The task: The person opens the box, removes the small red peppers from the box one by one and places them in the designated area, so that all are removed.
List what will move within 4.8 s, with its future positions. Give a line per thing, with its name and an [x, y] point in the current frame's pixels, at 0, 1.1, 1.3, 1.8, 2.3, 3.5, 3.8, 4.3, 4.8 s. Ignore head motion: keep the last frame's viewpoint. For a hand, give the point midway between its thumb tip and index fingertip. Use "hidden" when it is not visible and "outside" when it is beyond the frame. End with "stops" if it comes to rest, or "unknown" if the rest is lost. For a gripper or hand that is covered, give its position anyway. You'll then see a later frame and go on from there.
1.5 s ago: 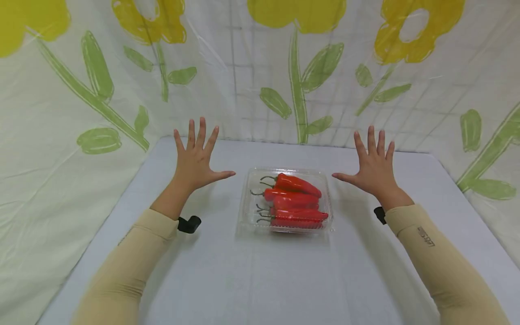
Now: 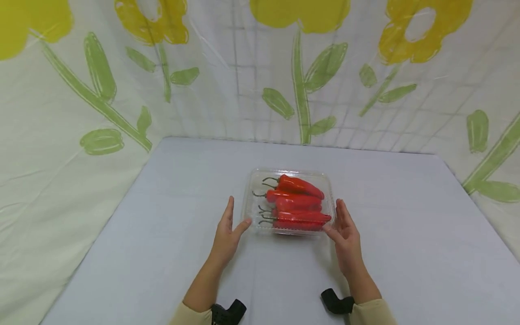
left hand: [237, 207] [245, 215] [244, 214] [244, 215] [245, 214] [242, 214] [241, 213] [239, 192] [243, 171]
right hand: [331, 211] [325, 219] [327, 219] [325, 220] [326, 219] [329, 221] [333, 218] [330, 194] [322, 176]

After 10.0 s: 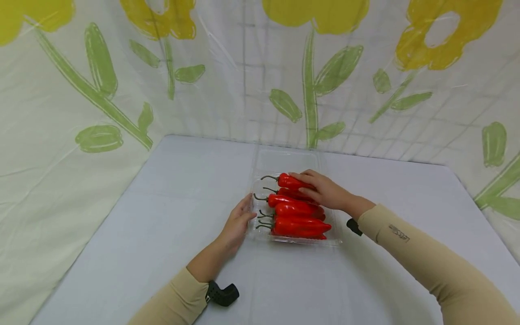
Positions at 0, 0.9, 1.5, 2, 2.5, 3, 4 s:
small red pepper: [299, 184] [331, 167] [349, 160] [350, 165] [347, 168] [343, 169] [342, 171]
right hand: [291, 184] [330, 159] [348, 153] [348, 158] [347, 164] stops

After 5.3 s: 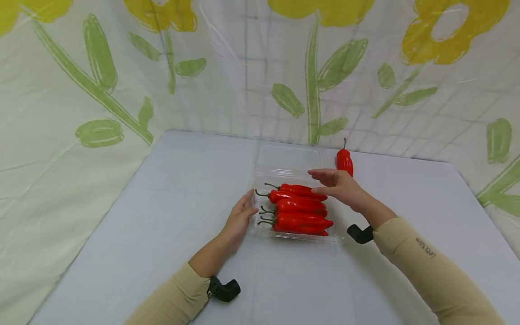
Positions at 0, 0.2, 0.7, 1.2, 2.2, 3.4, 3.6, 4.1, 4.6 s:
small red pepper: [300, 206] [300, 206] [301, 205] [300, 205] [300, 205] [317, 183] [323, 181] [341, 178] [361, 176]
right hand: [308, 181] [302, 189] [292, 200] [288, 203] [287, 207] [309, 180] [316, 176] [336, 168] [358, 163]

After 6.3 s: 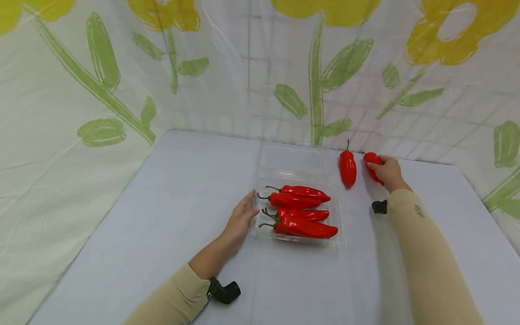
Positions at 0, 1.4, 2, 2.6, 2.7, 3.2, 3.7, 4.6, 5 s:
small red pepper: [306, 227] [306, 227] [306, 227] [306, 227] [306, 227] [306, 227] [306, 227] [306, 227] [303, 216]
right hand: [372, 159] [381, 163] [366, 166] [352, 167] [346, 169] [311, 199] [290, 211] [289, 230] [285, 219]

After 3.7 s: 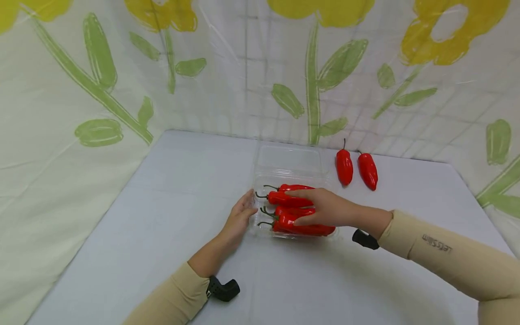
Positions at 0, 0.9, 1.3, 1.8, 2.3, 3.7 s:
small red pepper: [303, 226] [303, 225] [301, 214] [300, 214] [305, 205] [354, 183]
right hand: [287, 209] [287, 228] [283, 217] [289, 215] [299, 204] [352, 176]

